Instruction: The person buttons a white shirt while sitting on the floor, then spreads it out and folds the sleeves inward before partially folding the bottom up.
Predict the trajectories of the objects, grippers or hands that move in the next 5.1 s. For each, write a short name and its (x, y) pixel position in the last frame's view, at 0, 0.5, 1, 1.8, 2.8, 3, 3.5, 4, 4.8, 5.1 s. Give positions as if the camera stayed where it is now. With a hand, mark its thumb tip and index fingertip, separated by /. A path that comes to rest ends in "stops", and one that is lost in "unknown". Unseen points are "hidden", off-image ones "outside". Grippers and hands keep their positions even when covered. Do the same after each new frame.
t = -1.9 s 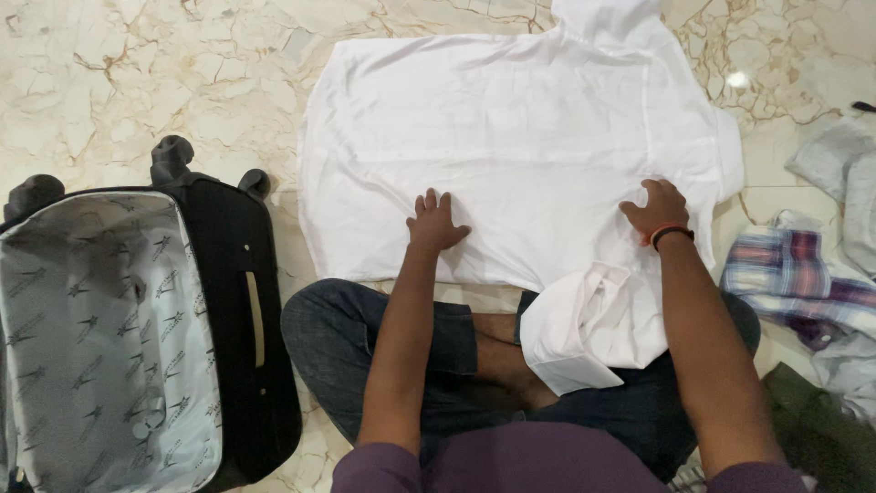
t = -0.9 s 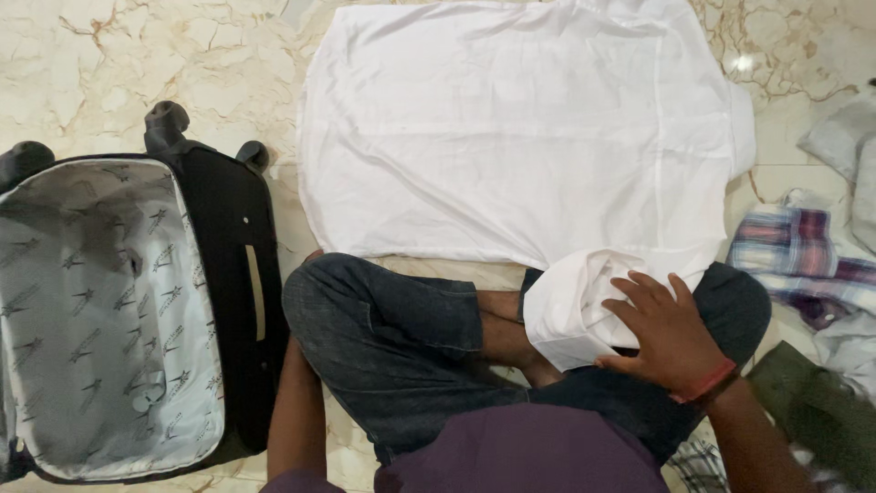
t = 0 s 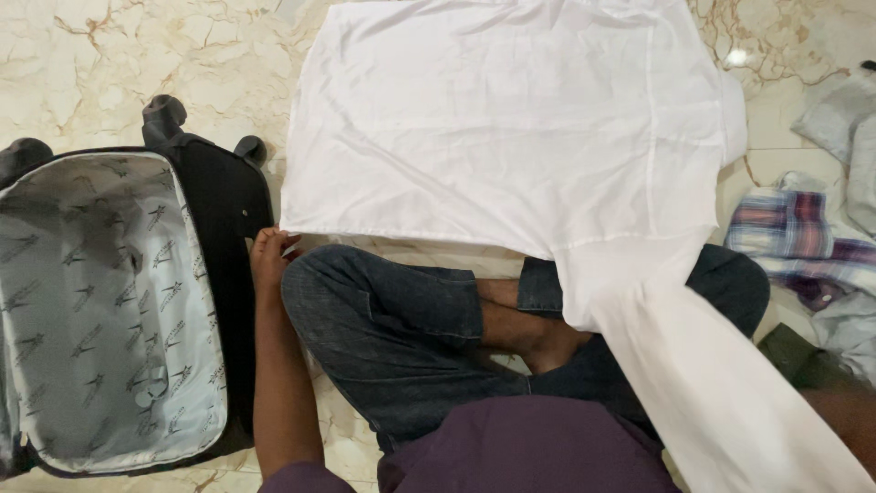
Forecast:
white long-sleeved shirt: (517, 126) (512, 127) (511, 124) (523, 120) (510, 146) (510, 146) (510, 146) (505, 153) (494, 69) (495, 77)
left hand: (282, 231)/(282, 232) (284, 235)/(288, 234) (311, 230)/(309, 239) (317, 244)/(312, 253) (390, 113)/(380, 92) (410, 97)/(400, 76) (430, 76)/(417, 70) (433, 56)/(413, 51) (433, 31)/outside (435, 99)/(405, 68)
right hand: (748, 349)/(743, 329) (742, 310)/(745, 303) (697, 148)/(715, 142) (720, 89)/(726, 111) (605, 80)/(618, 61) (597, 73)/(606, 62) (580, 58)/(590, 52) (579, 58)/(598, 36) (555, 8)/outside (543, 94)/(569, 46)

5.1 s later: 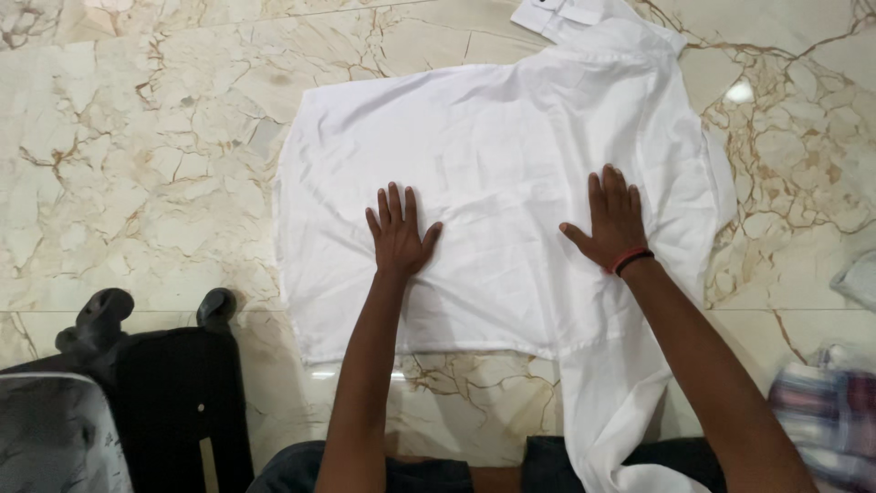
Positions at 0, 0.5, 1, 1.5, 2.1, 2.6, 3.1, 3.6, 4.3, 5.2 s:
white long-sleeved shirt: (509, 208) (512, 220) (529, 223) (525, 221) (530, 226) (531, 225) (524, 223) stops
left hand: (441, 225)/(407, 189) (433, 280)/(389, 251) (374, 290)/(322, 290) (486, 325)/(448, 286) (559, 346)/(538, 301) (448, 314)/(404, 291) (528, 339)/(501, 296) (430, 309)/(372, 303) (493, 321)/(459, 289) (527, 310)/(514, 275)
right hand: (564, 227)/(595, 176) (558, 292)/(581, 249) (643, 290)/(685, 265) (537, 327)/(554, 283) (551, 338)/(556, 293) (611, 306)/(650, 277) (541, 329)/(563, 283) (615, 302)/(667, 274) (557, 326)/(589, 283) (530, 309)/(543, 276)

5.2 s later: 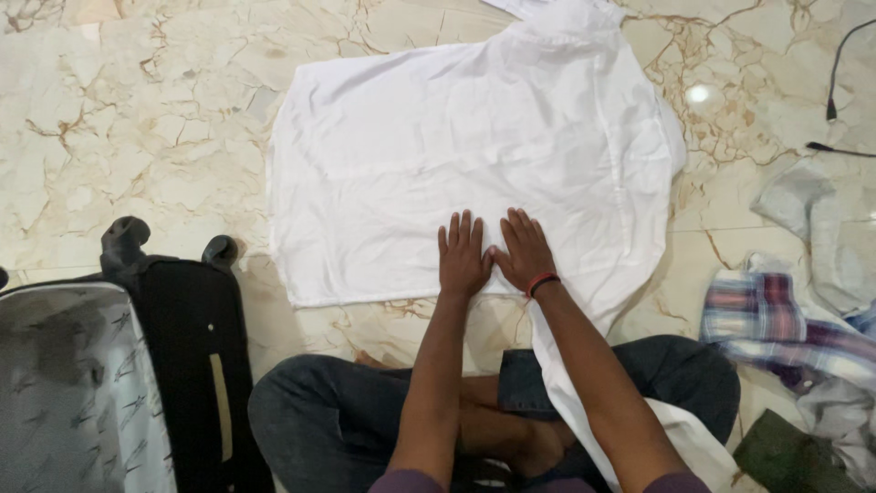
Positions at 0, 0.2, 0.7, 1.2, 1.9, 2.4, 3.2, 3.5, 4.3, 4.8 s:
white long-sleeved shirt: (482, 168) (479, 168) (487, 172) (482, 171) (485, 165) (485, 172) (489, 160) (486, 160) (499, 204) (489, 232)
left hand: (492, 249)/(478, 219) (483, 245)/(464, 216) (399, 236)/(368, 221) (438, 228)/(412, 206) (374, 233)/(335, 222) (446, 291)/(424, 262) (406, 276)/(405, 268) (374, 285)/(364, 278) (317, 288)/(316, 284) (309, 313)/(311, 300)
right hand: (494, 248)/(504, 220) (496, 246)/(510, 215) (552, 227)/(585, 199) (522, 231)/(543, 201) (597, 221)/(631, 195) (572, 291)/(581, 256) (568, 381)/(562, 332) (601, 465)/(582, 377) (716, 429)/(689, 418) (732, 404)/(713, 414)

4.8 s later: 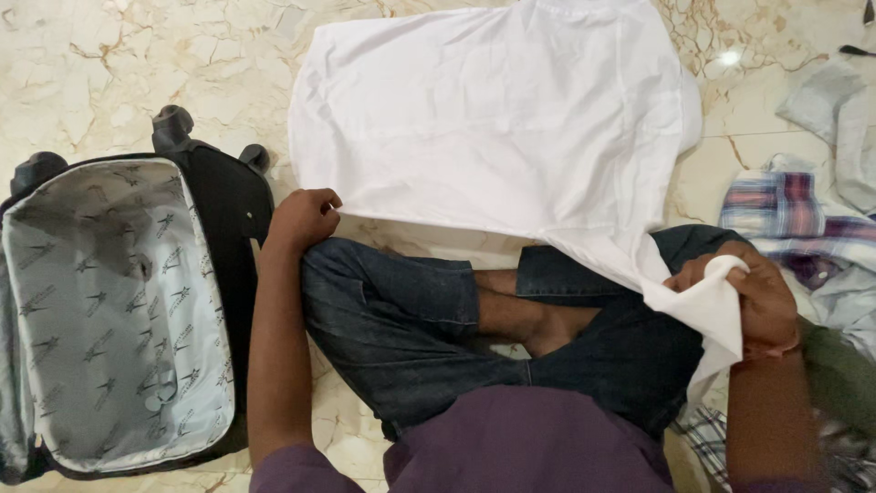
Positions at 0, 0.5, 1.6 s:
left hand: (331, 215)/(333, 205) (318, 217)/(319, 211) (321, 244)/(317, 236)
right hand: (727, 270)/(709, 283) (650, 295)/(630, 269) (678, 202)/(690, 214)

